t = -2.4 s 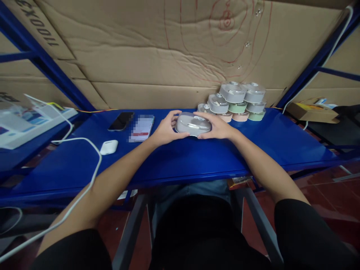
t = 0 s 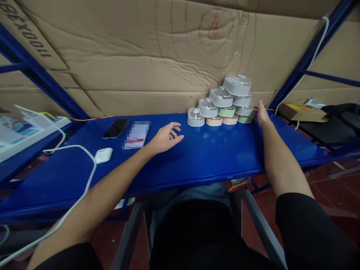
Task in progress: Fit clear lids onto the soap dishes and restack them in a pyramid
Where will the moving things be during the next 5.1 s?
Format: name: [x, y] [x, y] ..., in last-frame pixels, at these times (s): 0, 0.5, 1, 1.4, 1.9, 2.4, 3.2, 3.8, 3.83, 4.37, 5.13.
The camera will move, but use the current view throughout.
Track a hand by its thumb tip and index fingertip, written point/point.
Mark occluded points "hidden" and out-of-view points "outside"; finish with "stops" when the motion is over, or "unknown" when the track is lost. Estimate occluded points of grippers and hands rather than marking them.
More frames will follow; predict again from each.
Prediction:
grey soap dish: [237, 87] [224, 87] [210, 87] [205, 87] [205, 86] [202, 84] [193, 116] [186, 139] [186, 139] [187, 142] [194, 142]
clear soap dish lid: [238, 81] [224, 80] [210, 81] [205, 80] [205, 79] [203, 79] [193, 113] [186, 134] [186, 135] [187, 138] [179, 131]
grey soap dish: [242, 100] [230, 101] [218, 101] [213, 101] stops
grey soap dish with clear lid: [221, 97] [209, 98] [196, 98] [192, 98] stops
grey soap dish with clear lid: [208, 108] [196, 108] [184, 109] [179, 109] stops
green soap dish with clear lid: [227, 111] [215, 111] [203, 112] [199, 113] stops
grey soap dish with clear lid: [245, 110] [234, 111] [223, 111] stops
grey soap dish with clear lid: [196, 118] [184, 118] [173, 119] [168, 118] stops
pink soap dish with clear lid: [214, 121] [202, 122] [192, 123] [187, 123] stops
pink soap dish with clear lid: [230, 120] [219, 120] [209, 121] [205, 122] stops
green soap dish with clear lid: [245, 119] [235, 120] [226, 120] stops
left hand: [183, 138]/[182, 127] [181, 136]/[180, 125] [176, 131]/[173, 121] [174, 131]/[170, 121] [175, 130]/[173, 122] [179, 131]/[178, 126] [174, 123]/[175, 118] [184, 138]/[183, 125] [186, 141]/[184, 126] [187, 148]/[185, 131] [184, 137]/[173, 131]
right hand: [261, 98]/[252, 107] [247, 97]/[239, 107] [236, 100]/[228, 107] [231, 101]/[224, 108] [236, 96]/[232, 103] [194, 84]/[206, 71] [194, 128]/[195, 102] [189, 147]/[183, 129] [189, 148]/[183, 129] [194, 154]/[182, 128] [204, 152]/[194, 134]

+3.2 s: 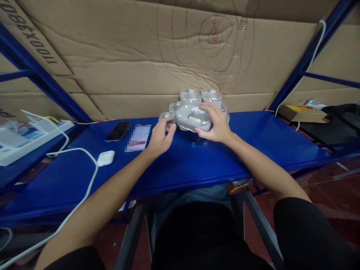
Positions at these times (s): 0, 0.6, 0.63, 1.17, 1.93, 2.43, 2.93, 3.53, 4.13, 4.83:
grey soap dish: [193, 119] [186, 141] [186, 141] [187, 144] [195, 144] [195, 145] [199, 144] [211, 128] [222, 131] [221, 132]
clear soap dish lid: [193, 115] [186, 136] [186, 136] [187, 140] [180, 133] [178, 134] stops
cream soap dish base tray: hidden hidden hidden hidden [197, 154] [198, 155] [203, 148] stops
left hand: [175, 126]/[175, 121] [185, 140]/[184, 127] [186, 143]/[184, 128] [188, 150]/[186, 133] [185, 139]/[174, 133] [182, 138]/[170, 133] [182, 141]/[170, 132] [181, 144]/[169, 132] stops
right hand: [194, 130]/[195, 105] [189, 149]/[183, 131] [189, 150]/[183, 131] [195, 156]/[183, 130] [205, 154]/[194, 136] [202, 155]/[194, 145] [205, 154]/[196, 145] [213, 137]/[213, 129] [224, 141]/[217, 125] [224, 142]/[217, 125]

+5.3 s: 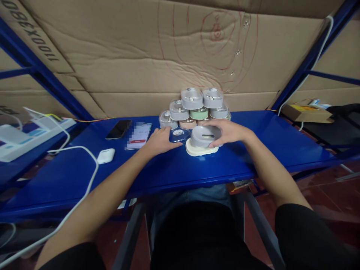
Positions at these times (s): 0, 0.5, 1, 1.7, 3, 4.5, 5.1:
grey soap dish: [205, 137] [200, 144] [199, 144] [194, 145] [196, 144] [196, 144] [203, 149]
clear soap dish lid: [179, 135] [178, 133] [174, 126] [182, 126] [197, 138] [197, 139] [202, 144]
cream soap dish base tray: [201, 150] [201, 150] [201, 150] [193, 155] hidden hidden [203, 158]
left hand: [182, 143]/[173, 131] [182, 141]/[173, 130] [183, 133]/[172, 123] [187, 136]/[179, 123] [197, 152]/[191, 129] [193, 154]/[190, 126] [195, 159]/[194, 130]
right hand: [209, 148]/[200, 127] [204, 153]/[194, 134] [202, 156]/[193, 134] [199, 159]/[188, 133] [207, 154]/[194, 127] [206, 151]/[196, 132] [203, 148]/[202, 139]

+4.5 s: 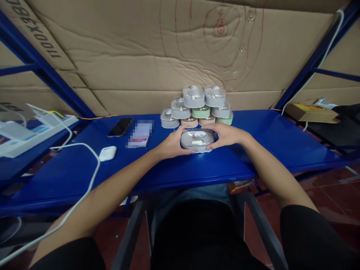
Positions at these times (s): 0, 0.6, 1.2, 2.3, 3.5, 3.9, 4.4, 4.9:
grey soap dish: [197, 143] [204, 148] [244, 135] [239, 116] [242, 115] stops
clear soap dish lid: [199, 138] [204, 142] [244, 130] [239, 111] stops
grey soap dish: [215, 97] [215, 97] [215, 97] [215, 97] [213, 97] [214, 97] [223, 84] [189, 128]
clear soap dish lid: [215, 92] [215, 92] [215, 92] [215, 92] [214, 92] [215, 92] [225, 77] [190, 121]
cream soap dish base tray: hidden hidden hidden hidden hidden hidden [220, 86] [191, 135]
left hand: [195, 153]/[192, 125] [197, 158]/[195, 128] [196, 151]/[195, 129] [195, 152]/[194, 130] [195, 152]/[194, 132] [195, 152]/[194, 132] [194, 146]/[193, 126] [185, 134]/[181, 119]
right hand: [207, 150]/[197, 131] [205, 147]/[204, 138] [243, 131]/[246, 129] [241, 114]/[245, 111] [208, 103]/[221, 85] [211, 102]/[220, 88] [226, 91]/[234, 74] [201, 136]/[194, 114]

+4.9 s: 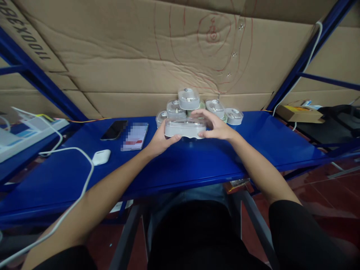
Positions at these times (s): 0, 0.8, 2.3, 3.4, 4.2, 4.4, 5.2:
grey soap dish: [185, 130] [190, 143] [186, 136] [175, 135] [189, 140] [190, 140] [194, 142]
clear soap dish lid: [186, 124] [190, 138] [213, 131] [213, 132] [212, 132] [212, 131] [199, 127]
cream soap dish base tray: [187, 137] [196, 153] [193, 151] stops
left hand: [181, 136]/[177, 121] [189, 154]/[188, 131] [184, 142]/[182, 139] [172, 125]/[168, 134] [190, 142]/[185, 144] [190, 152]/[185, 144] [193, 156]/[190, 127]
right hand: [197, 138]/[190, 116] [194, 153]/[182, 130] [210, 139]/[209, 131] [213, 143]/[204, 128] [211, 142]/[205, 127] [211, 141]/[205, 128] [200, 142]/[195, 119]

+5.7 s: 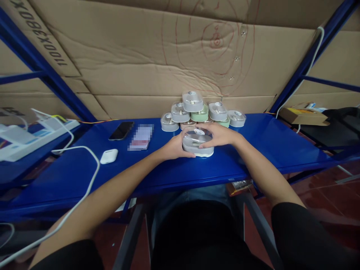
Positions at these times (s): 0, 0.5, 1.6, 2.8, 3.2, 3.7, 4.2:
grey soap dish: [198, 145] [196, 143] [195, 144] [250, 118] [249, 118] [251, 118] [251, 118]
clear soap dish lid: [198, 137] [196, 137] [195, 139] [250, 114] [249, 113] [251, 114] [251, 114]
left hand: [197, 158]/[195, 129] [196, 155]/[190, 126] [194, 158]/[192, 132] [194, 156]/[192, 136] stops

